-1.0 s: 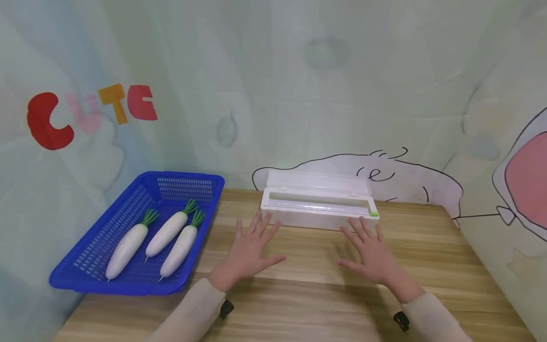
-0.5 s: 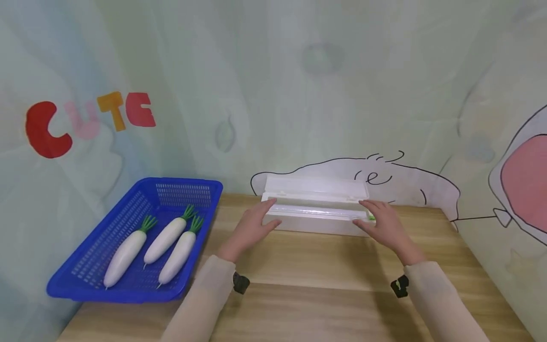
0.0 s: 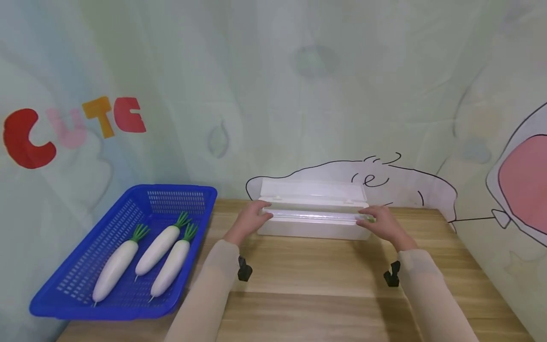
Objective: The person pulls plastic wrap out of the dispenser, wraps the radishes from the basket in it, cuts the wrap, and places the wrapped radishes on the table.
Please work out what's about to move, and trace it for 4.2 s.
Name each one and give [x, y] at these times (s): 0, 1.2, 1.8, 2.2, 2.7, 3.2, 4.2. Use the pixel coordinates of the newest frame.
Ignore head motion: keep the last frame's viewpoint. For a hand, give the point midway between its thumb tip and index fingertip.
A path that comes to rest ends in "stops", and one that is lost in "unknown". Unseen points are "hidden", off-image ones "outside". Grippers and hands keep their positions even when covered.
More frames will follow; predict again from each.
right hand: [346, 214] [345, 214] [345, 213] [344, 214] [345, 211] [344, 207] [345, 203]

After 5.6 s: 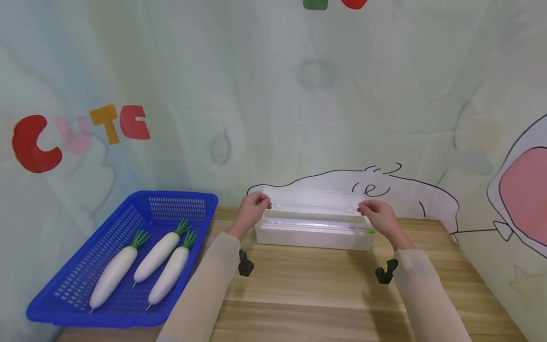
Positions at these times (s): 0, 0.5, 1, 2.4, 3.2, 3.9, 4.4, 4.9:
clear plastic wrap sheet: [315, 215] [315, 215] [316, 212] [317, 206] [318, 204] [319, 202] stops
left hand: [260, 200] [260, 197] [260, 193] [259, 183] [259, 175] [259, 171] [259, 168] [259, 164]
right hand: [348, 205] [349, 201] [350, 197] [354, 186] [356, 179] [359, 176] [360, 173] [362, 169]

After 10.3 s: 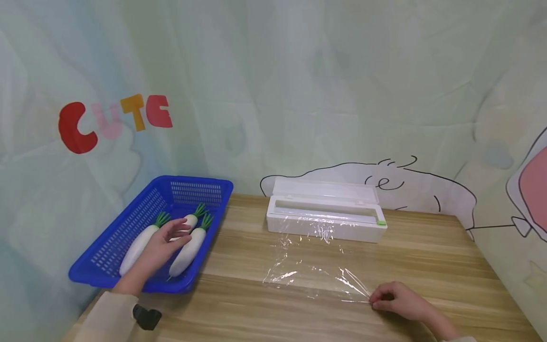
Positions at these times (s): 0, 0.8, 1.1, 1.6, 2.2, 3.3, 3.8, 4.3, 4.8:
white radish with green top: [189, 250] [189, 250] [189, 249] [190, 246] [195, 215] [315, 262] [322, 265] [326, 271] [326, 272]
left hand: [181, 226] [181, 241] [180, 246] [178, 244] [184, 217] [295, 263] [302, 264] [305, 267] [305, 269]

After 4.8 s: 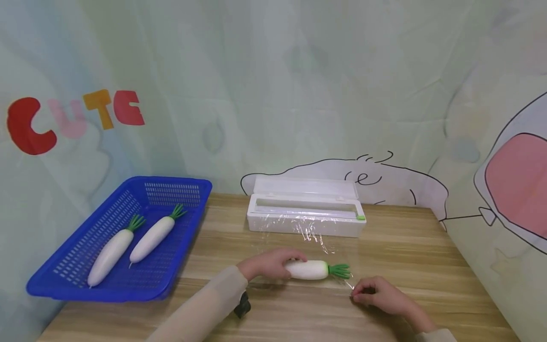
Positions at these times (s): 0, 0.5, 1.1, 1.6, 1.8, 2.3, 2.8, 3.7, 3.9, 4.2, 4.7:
clear plastic wrap sheet: [303, 256] [304, 257] [304, 256] [304, 256] [305, 256] [306, 256] [305, 253] [305, 248] stops
left hand: [287, 268] [288, 269] [288, 265] [259, 256] [250, 271] [246, 287] [244, 279] [245, 266] [246, 264] [248, 261] [249, 257]
right hand: [342, 295] [343, 292] [343, 290] [343, 290] [343, 290] [343, 290] [343, 288] [341, 269] [340, 267] [338, 265] [338, 261]

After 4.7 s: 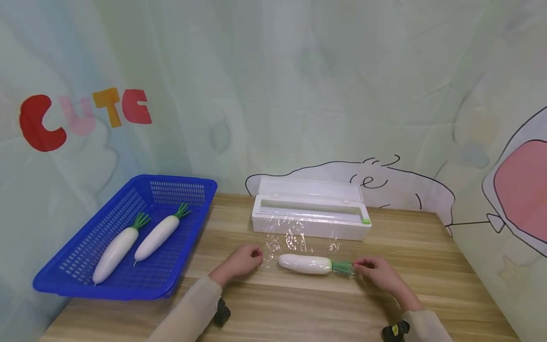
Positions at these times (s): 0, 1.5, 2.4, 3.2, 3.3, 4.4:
white radish with green top: [309, 265] [308, 262] [308, 256] [307, 253] [306, 252] [306, 243]
clear plastic wrap sheet: [309, 247] [309, 246] [309, 242] [308, 241] [308, 240] [308, 235]
left hand: [253, 258] [268, 257] [279, 252] [279, 252] [279, 250] [279, 244]
right hand: [342, 264] [334, 265] [332, 255] [313, 253] [311, 253] [309, 240]

